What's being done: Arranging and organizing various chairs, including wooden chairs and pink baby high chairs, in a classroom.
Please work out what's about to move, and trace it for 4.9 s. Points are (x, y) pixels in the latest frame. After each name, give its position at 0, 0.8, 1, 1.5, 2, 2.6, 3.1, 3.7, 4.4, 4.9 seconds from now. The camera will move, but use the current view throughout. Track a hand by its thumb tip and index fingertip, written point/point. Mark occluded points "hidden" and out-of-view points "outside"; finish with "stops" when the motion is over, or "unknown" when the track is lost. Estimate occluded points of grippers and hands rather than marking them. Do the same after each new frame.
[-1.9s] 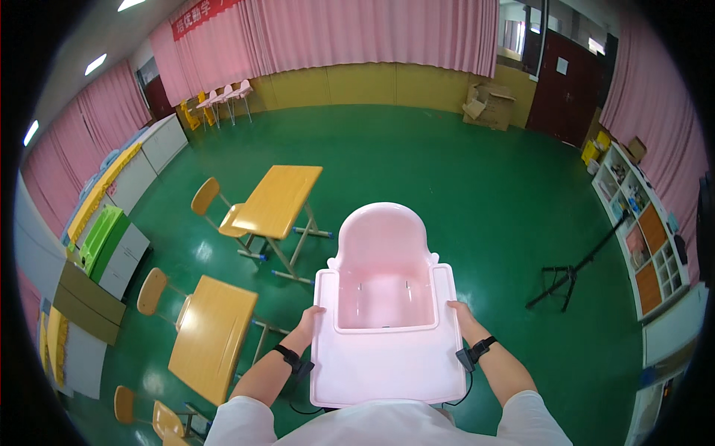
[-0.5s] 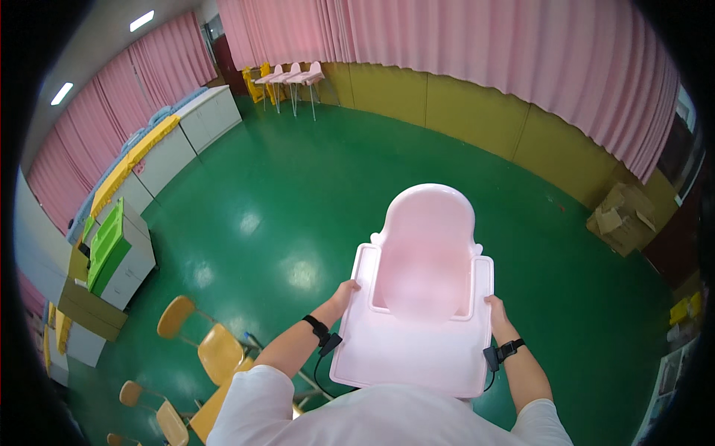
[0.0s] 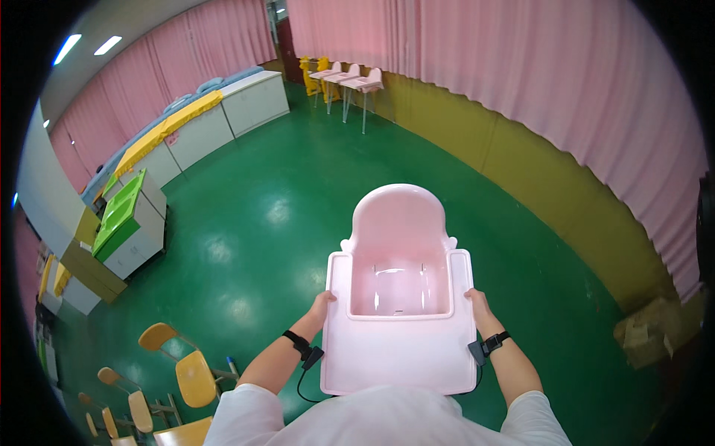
pink baby high chair: (399, 292) (379, 125) (370, 108) (366, 85) (376, 77) (392, 82) (392, 88) (391, 87) (401, 80) hidden
left hand: (335, 298)/(347, 299) (345, 148)/(351, 154) (339, 131)/(344, 137) (343, 99)/(347, 103) (357, 85)/(361, 90) (383, 88)/(384, 94) (384, 94)/(384, 99) (381, 92)/(381, 96) (399, 104)/(398, 104) (429, 124)/(428, 124)
right hand: (468, 295)/(458, 298) (419, 143)/(415, 149) (405, 123)/(402, 129) (395, 99)/(392, 104) (401, 87)/(399, 92) (416, 91)/(414, 95) (415, 100)/(413, 105) (413, 105)/(412, 111) (376, 124)/(375, 126) (346, 142)/(345, 145)

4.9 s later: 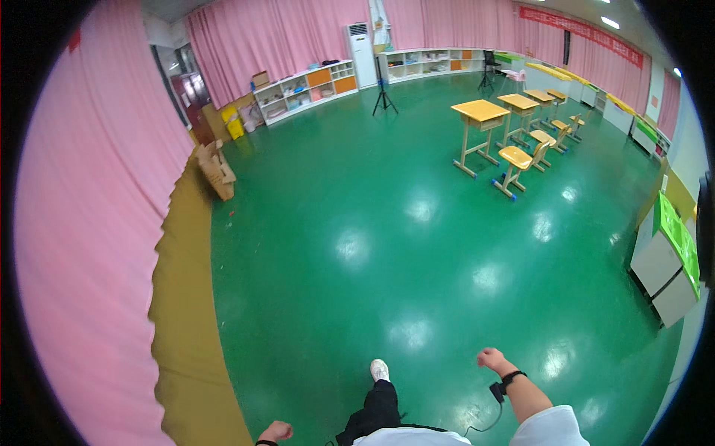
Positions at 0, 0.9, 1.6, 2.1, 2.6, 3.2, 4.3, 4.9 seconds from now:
left hand: (292, 426)/(293, 430) (336, 225)/(334, 230) (379, 129)/(378, 132) (376, 123)/(375, 126) (396, 101)/(394, 103) (404, 95)/(403, 97) (444, 73)/(444, 74) (468, 69)/(467, 69)
right hand: (480, 359)/(481, 362) (466, 229)/(467, 234) (455, 149)/(454, 153) (443, 117)/(443, 120) (449, 115)/(448, 117) (461, 101)/(462, 103) (483, 89)/(482, 90) (490, 77)/(490, 78)

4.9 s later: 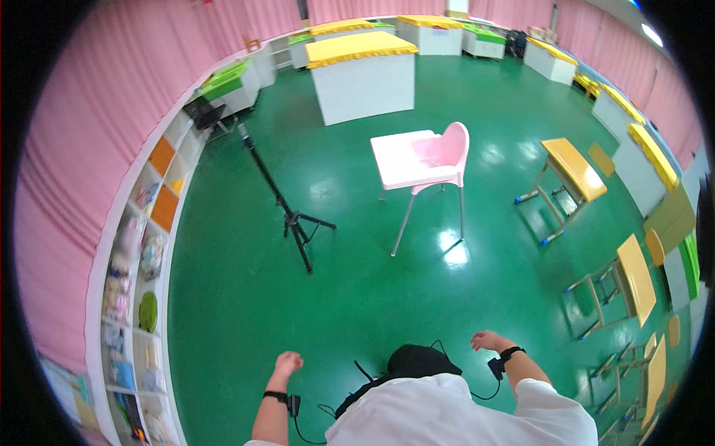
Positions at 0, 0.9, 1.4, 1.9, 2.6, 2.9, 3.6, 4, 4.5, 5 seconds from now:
pink baby high chair: (427, 159) (427, 159) (422, 162) (422, 159) (412, 150) (419, 157) (459, 240) (506, 316) (536, 422) outside
left hand: (296, 356)/(299, 359) (383, 144)/(381, 146) (413, 144)/(413, 154) (413, 141)/(415, 151) (420, 128)/(421, 139) (433, 138)/(433, 148) (494, 225)/(487, 237) (540, 293)/(531, 303) (567, 397)/(558, 401) (587, 443)/outside
right hand: (474, 341)/(472, 343) (448, 206)/(449, 215) (437, 186)/(430, 196) (436, 184)/(430, 193) (408, 174)/(408, 180) (404, 176)/(405, 182) (421, 255)/(420, 264) (469, 342)/(465, 347) (502, 443)/(488, 444) outside

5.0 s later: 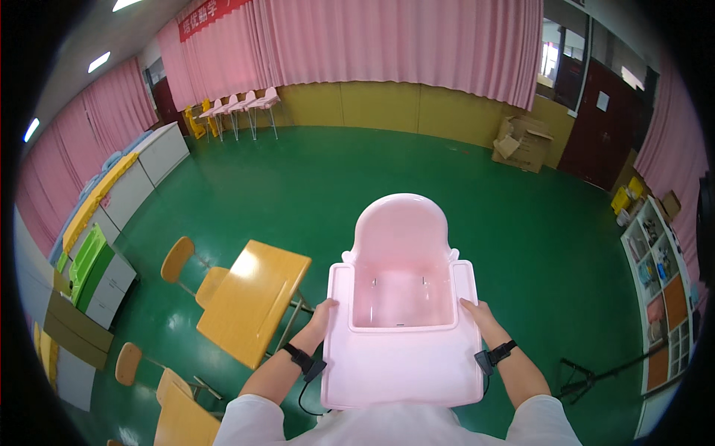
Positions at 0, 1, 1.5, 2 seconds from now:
pink baby high chair: (402, 301) (329, 170) (300, 141) (263, 121)
left hand: (338, 301)/(349, 304) (292, 182)/(298, 186) (270, 150)/(274, 154) (243, 131)/(247, 134)
right hand: (464, 301)/(464, 304) (360, 159)/(363, 162) (325, 133)/(328, 137) (281, 110)/(284, 114)

